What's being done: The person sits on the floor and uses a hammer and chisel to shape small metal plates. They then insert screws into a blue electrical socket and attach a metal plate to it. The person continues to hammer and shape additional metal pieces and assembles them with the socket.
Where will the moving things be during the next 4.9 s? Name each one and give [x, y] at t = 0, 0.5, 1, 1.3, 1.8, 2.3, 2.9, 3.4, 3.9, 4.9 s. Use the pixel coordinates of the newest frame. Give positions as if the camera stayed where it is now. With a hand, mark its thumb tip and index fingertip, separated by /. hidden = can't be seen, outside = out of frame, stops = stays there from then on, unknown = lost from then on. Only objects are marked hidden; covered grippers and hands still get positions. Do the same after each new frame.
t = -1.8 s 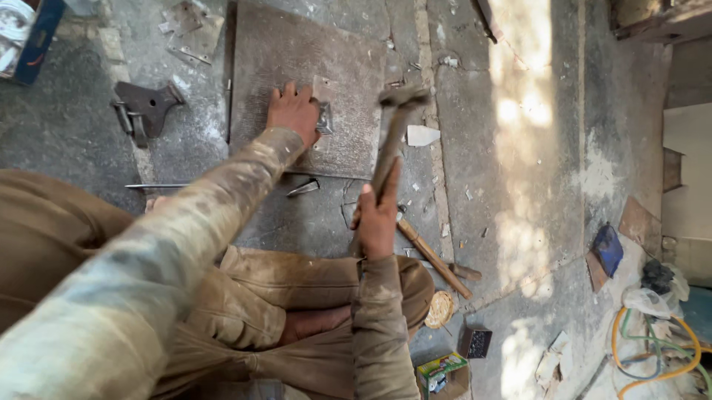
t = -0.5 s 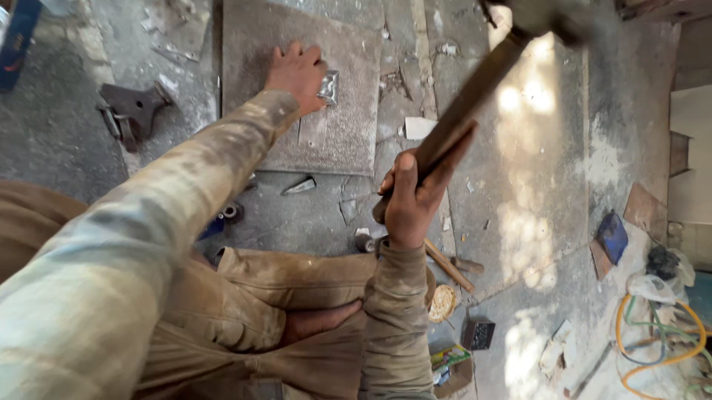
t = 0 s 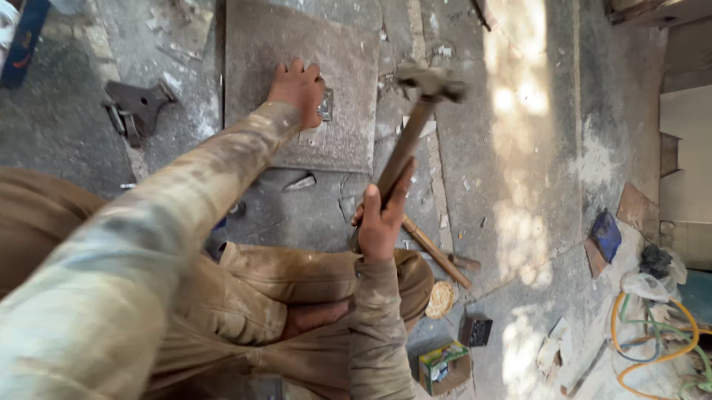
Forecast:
ball-peen hammer with long dark wooden handle: [405, 144] [373, 167] [361, 235] [325, 258] [334, 258] [317, 287] [332, 220] [308, 153] [294, 146] [302, 133]
small dark iron block: [323, 106] [315, 126] [319, 165] [288, 188] stops
left hand: [319, 123]/[312, 100] [312, 152]/[307, 119] [311, 171]/[316, 158] [272, 75]/[291, 64] [36, 4]/outside [248, 38]/[248, 32] [273, 116]/[268, 84] [277, 120]/[272, 93] stops
right hand: [373, 190]/[411, 165] [347, 208]/[384, 181] [350, 249]/[371, 224] [334, 264]/[344, 243] [342, 248]/[339, 232] [314, 268]/[325, 242] [314, 252]/[341, 215] [300, 184]/[323, 143] [295, 173]/[311, 132] [300, 167]/[313, 127]

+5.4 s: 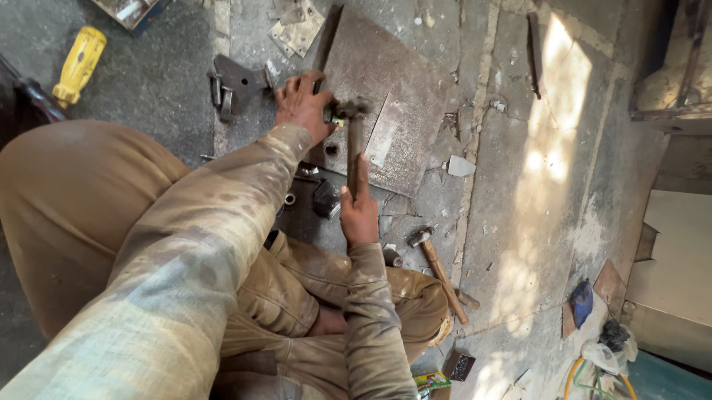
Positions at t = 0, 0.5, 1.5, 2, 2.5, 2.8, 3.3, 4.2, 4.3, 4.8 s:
ball-peen hammer with long dark wooden handle: [355, 158] [368, 206] [313, 345] stops
small brass latch plate with square hole: [336, 118] [341, 108] [361, 368] [370, 379] [370, 379] [370, 375] [364, 365] [351, 349] [346, 349] [342, 357]
left hand: [334, 130]/[336, 105] [335, 124]/[338, 103] [358, 392]/[360, 385] [352, 392]/[361, 368] [355, 391]/[365, 366] [355, 388]/[364, 364] [350, 377]/[362, 353] [349, 360]/[339, 343] [347, 352]/[334, 338] [347, 348]/[332, 354]
right hand: [346, 187]/[371, 154] [352, 225]/[379, 195] [380, 374]/[383, 364] [386, 385]/[388, 373] [384, 386]/[389, 368] [383, 386]/[392, 351] [376, 374]/[379, 347] [365, 352]/[356, 339] [361, 351]/[352, 337] [361, 356]/[352, 349]

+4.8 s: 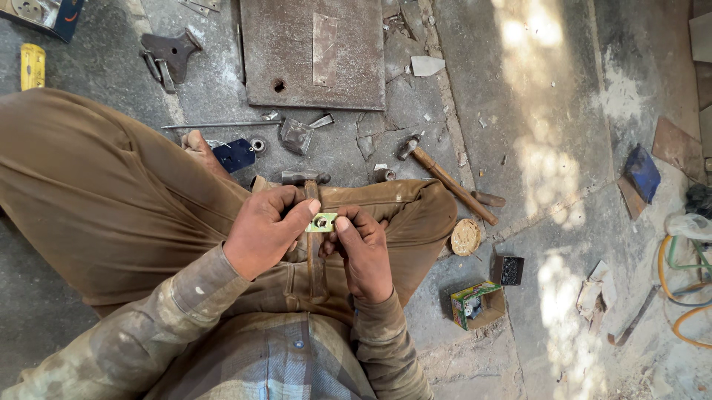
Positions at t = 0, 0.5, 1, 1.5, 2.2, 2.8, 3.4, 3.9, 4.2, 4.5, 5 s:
small brass latch plate with square hole: [322, 222] [321, 224] [320, 224] [320, 224] [321, 224] [320, 224] [321, 217] [322, 215] [313, 207] [280, 94] [281, 80]
left hand: [314, 205]/[310, 221] [314, 204]/[306, 225] [316, 208]/[309, 225] [314, 207]/[307, 222] [313, 205]/[306, 225] [313, 204]/[303, 227] [308, 206]/[311, 217] [309, 222]/[308, 208] [307, 212]/[310, 187] [282, 113]/[281, 93] [279, 91]/[279, 72]
right hand: [342, 219]/[334, 218] [341, 221]/[333, 221] [338, 221]/[331, 218] [340, 221]/[333, 217] [340, 222]/[334, 219] [340, 222]/[334, 219] [341, 221]/[335, 215] [340, 220]/[337, 209] [330, 208]/[328, 196] [333, 176]/[336, 158] [328, 169]/[327, 155]

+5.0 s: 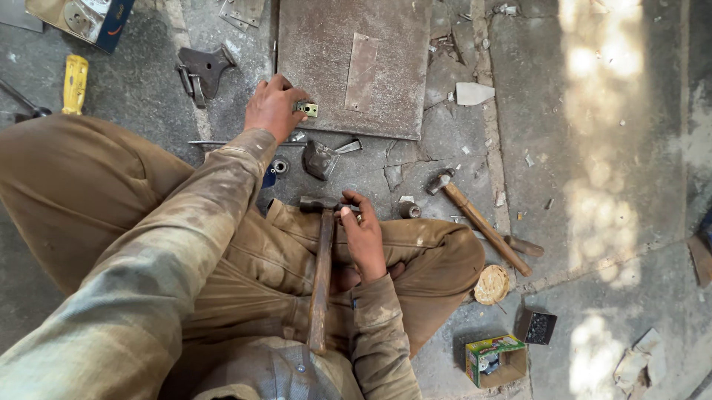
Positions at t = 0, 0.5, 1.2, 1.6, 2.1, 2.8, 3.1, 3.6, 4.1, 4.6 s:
small brass latch plate with square hole: [307, 109] [305, 109] [300, 113] [306, 95] [315, 82] [318, 100] [318, 104] [321, 107] [310, 86] [320, 101]
short steel pipe sleeve: [409, 210] [409, 210] [409, 210] [404, 217] [418, 194] [332, 117] [335, 121] [329, 122] [321, 112] [328, 117]
left hand: [304, 120]/[306, 100] [302, 118]/[303, 100] [300, 121]/[299, 105] [306, 105]/[303, 87] [316, 91]/[313, 76] [313, 106]/[315, 91] [314, 110]/[319, 97] [315, 112]/[318, 97] [309, 87]/[309, 76] [312, 95]/[315, 86]
right hand: [344, 210]/[345, 193] [340, 209]/[340, 194] [341, 214]/[341, 199] [399, 215]/[413, 204] [400, 201]/[422, 177] [320, 128]/[333, 102] [328, 128]/[336, 105] [319, 129]/[329, 99] [312, 125]/[326, 96] [319, 129]/[332, 102]

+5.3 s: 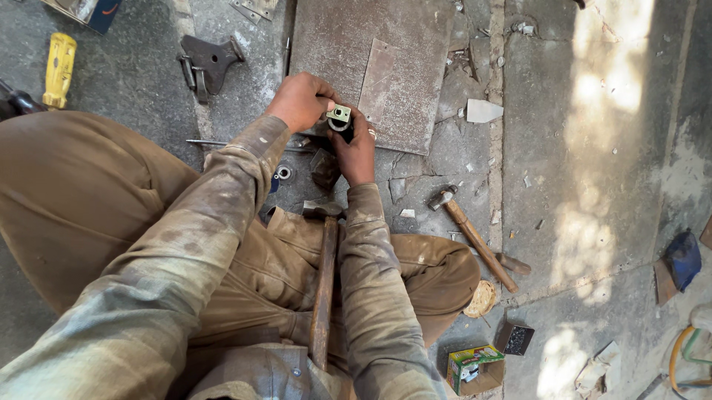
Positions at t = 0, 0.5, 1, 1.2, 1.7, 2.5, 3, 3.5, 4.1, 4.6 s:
small brass latch plate with square hole: [339, 113] [339, 116] [341, 115] [347, 113] [377, 166] [353, 183] hidden hidden hidden hidden
short steel pipe sleeve: [340, 124] [340, 127] [342, 126] [347, 126] [352, 131] [362, 140] stops
clear plastic bag of handle fittings: hidden hidden hidden hidden outside outside [322, 228] [328, 280] [333, 250] [337, 221]
chrome L-shaped handle with spindle: hidden hidden hidden hidden hidden hidden [346, 211] [338, 262] [356, 245] [376, 248]
left hand: [332, 106]/[335, 100] [333, 107]/[335, 102] [334, 107]/[337, 103] [340, 106]/[344, 101] [370, 149]/[371, 144] outside [325, 164]/[317, 159] [347, 226]/[335, 242] [332, 203]/[332, 208] [322, 183]/[331, 185]
right hand: [330, 133]/[345, 107] [329, 134]/[344, 107] [331, 134]/[346, 106] [339, 140]/[364, 105] [379, 171]/[379, 150] [349, 188]/[345, 171] [354, 219]/[340, 212] [355, 260]/[361, 260] [360, 267]/[366, 268] [398, 284]/[390, 284]

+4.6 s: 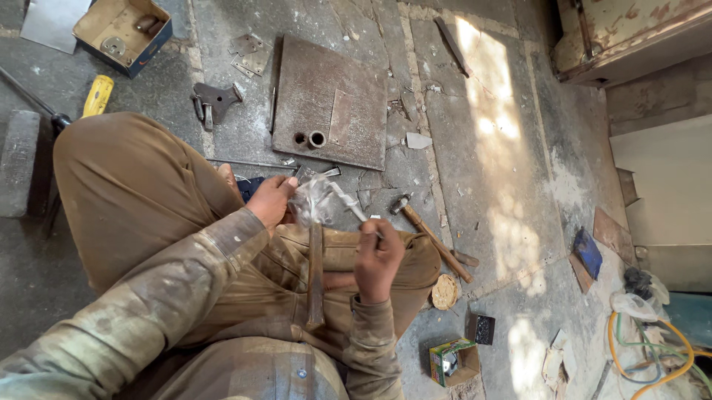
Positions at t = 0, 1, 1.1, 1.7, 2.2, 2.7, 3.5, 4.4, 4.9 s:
small brass latch plate with square hole: hidden hidden hidden [350, 196] [342, 186] [342, 185] [325, 151] stops
clear plastic bag of handle fittings: [313, 200] [137, 31] [137, 31] [137, 31] hidden hidden hidden hidden hidden
chrome L-shaped handle with spindle: [346, 199] [347, 181] [346, 168] [318, 123] [310, 126] [320, 132] [315, 100] [320, 128] [322, 135]
left hand: [296, 180]/[303, 185] [266, 111]/[289, 84] [320, 180]/[337, 151] [329, 145]/[318, 128] [312, 144]/[307, 127] [319, 152]/[318, 140] [335, 111]/[336, 104] [335, 132]/[335, 126] [337, 134]/[336, 128]
right hand: [367, 222]/[361, 229] [380, 201]/[366, 208] [377, 192]/[362, 199] [350, 193]/[350, 187] [346, 191]/[342, 180] [345, 189]/[342, 181] [335, 155]/[334, 151] [326, 147]/[326, 148] [326, 147]/[325, 147]

